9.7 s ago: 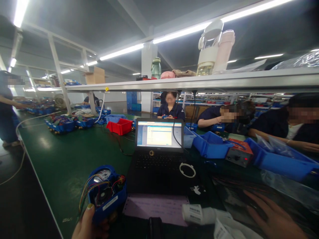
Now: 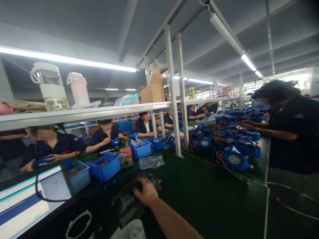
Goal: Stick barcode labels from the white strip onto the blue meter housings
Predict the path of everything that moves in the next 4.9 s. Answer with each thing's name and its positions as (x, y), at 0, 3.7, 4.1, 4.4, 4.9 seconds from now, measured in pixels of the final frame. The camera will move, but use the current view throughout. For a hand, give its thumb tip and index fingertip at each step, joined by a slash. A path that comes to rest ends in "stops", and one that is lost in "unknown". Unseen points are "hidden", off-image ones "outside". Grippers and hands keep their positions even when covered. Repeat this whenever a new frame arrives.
blue meter housing with dangling circuit board: (231, 159) (184, 213) (181, 222) (181, 215) (177, 209)
black computer mouse: (138, 185) (141, 192) stops
right hand: (135, 191)/(137, 179) (175, 184)/(183, 192) (170, 190)/(175, 198) (175, 186)/(173, 194) (176, 191)/(174, 193)

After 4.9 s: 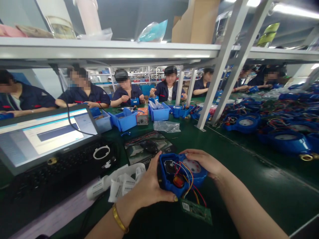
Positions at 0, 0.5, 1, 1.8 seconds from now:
blue meter housing with dangling circuit board: (180, 174) (180, 172) (183, 178) (174, 178)
left hand: (176, 201)/(159, 152) (172, 194)/(164, 153) (166, 166)/(165, 171) (157, 172)/(159, 175)
right hand: (185, 158)/(181, 157) (185, 156)/(182, 156) (185, 153)/(182, 156) (184, 147)/(182, 154)

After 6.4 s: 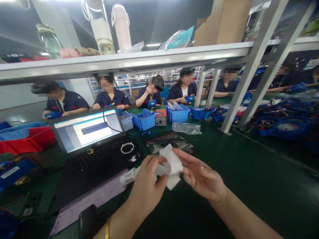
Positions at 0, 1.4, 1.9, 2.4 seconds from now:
white barcode label strip: (167, 166) (166, 166) (160, 162) (160, 166)
left hand: (161, 176)/(168, 164) (169, 169)/(171, 168) (163, 156)/(160, 154) (161, 159)/(160, 154)
right hand: (198, 167)/(178, 151) (190, 155)/(184, 154) (171, 184)/(165, 173) (169, 183)/(167, 182)

